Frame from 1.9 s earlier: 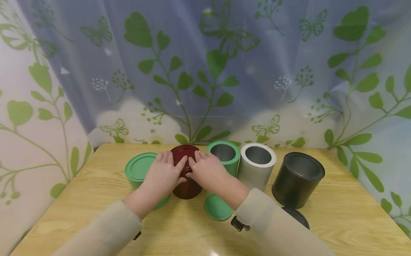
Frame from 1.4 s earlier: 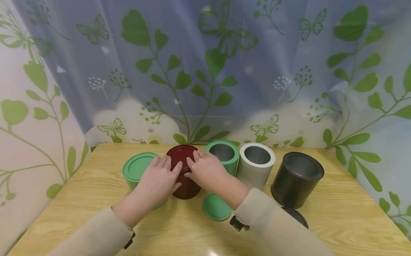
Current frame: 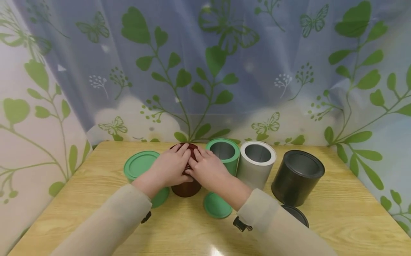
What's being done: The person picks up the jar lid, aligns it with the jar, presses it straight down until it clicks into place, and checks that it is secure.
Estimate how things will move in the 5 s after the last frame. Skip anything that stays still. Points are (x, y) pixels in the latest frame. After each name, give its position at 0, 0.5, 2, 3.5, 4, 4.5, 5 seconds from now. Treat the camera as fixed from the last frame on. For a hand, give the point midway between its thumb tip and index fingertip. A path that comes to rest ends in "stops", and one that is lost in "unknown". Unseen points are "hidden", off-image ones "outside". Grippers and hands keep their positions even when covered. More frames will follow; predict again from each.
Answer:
left hand: (192, 163) (193, 162) (185, 166) (201, 195) (213, 204) (220, 205) (220, 207)
right hand: (188, 162) (189, 162) (188, 163) (206, 186) (221, 201) (222, 205) (221, 205)

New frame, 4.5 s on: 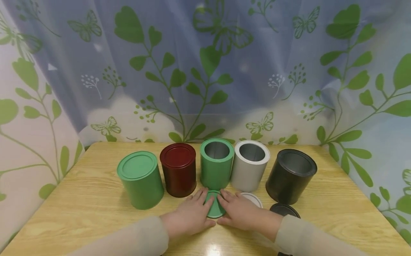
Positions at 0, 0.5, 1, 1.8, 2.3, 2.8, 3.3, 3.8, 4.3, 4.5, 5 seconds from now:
green jar lid: (215, 204) (213, 205) (213, 200) (217, 180) (219, 170) (219, 159) (219, 150) (218, 149) (216, 151) (216, 153) (217, 156)
green metal jar: (216, 165) (216, 165) (216, 165) (216, 165) (216, 165) (216, 165) (216, 165) (221, 173) (219, 175) (219, 178) (220, 183)
left hand: (215, 205) (215, 207) (214, 201) (219, 183) (221, 173) (221, 163) (221, 153) (220, 150) unknown
right hand: (217, 204) (216, 204) (216, 201) (224, 183) (225, 173) (224, 163) (223, 152) unknown

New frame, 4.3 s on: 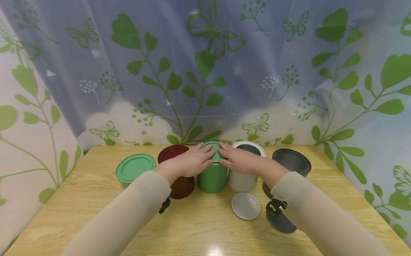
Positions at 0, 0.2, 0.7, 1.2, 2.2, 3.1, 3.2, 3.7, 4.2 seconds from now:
right hand: (217, 153) (217, 155) (218, 158) (212, 159) (216, 155) (216, 161) stops

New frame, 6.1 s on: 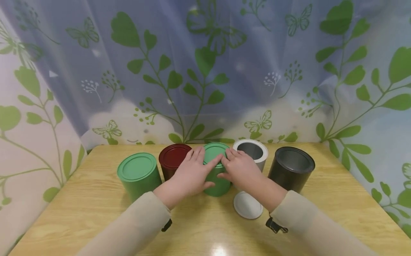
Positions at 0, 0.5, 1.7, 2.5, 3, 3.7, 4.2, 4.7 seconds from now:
white jar lid: (248, 205) (248, 205) (248, 205) (248, 205) (248, 205) (248, 205) (247, 205) (247, 196)
left hand: (218, 167) (217, 164) (219, 163) (225, 181) (238, 207) (244, 205) (246, 205) (246, 197)
right hand: (220, 164) (218, 164) (218, 163) (234, 178) (247, 200) (248, 206) (246, 204) (247, 195)

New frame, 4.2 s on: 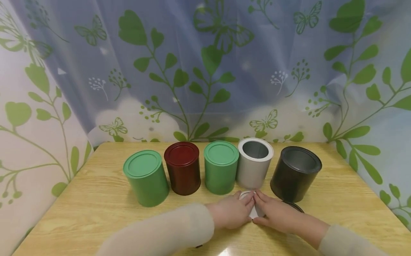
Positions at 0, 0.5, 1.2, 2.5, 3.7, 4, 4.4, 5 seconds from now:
white jar lid: (252, 204) (252, 195) (257, 163) (255, 152) (256, 159) stops
white metal jar: (253, 164) (253, 164) (253, 164) (252, 174) (251, 180) stops
left hand: (251, 205) (251, 196) (255, 168) (257, 157) (256, 158) (257, 160) (258, 165) (252, 169)
right hand: (250, 203) (252, 194) (257, 166) (255, 153) (255, 160) (255, 163) (254, 161) (256, 168)

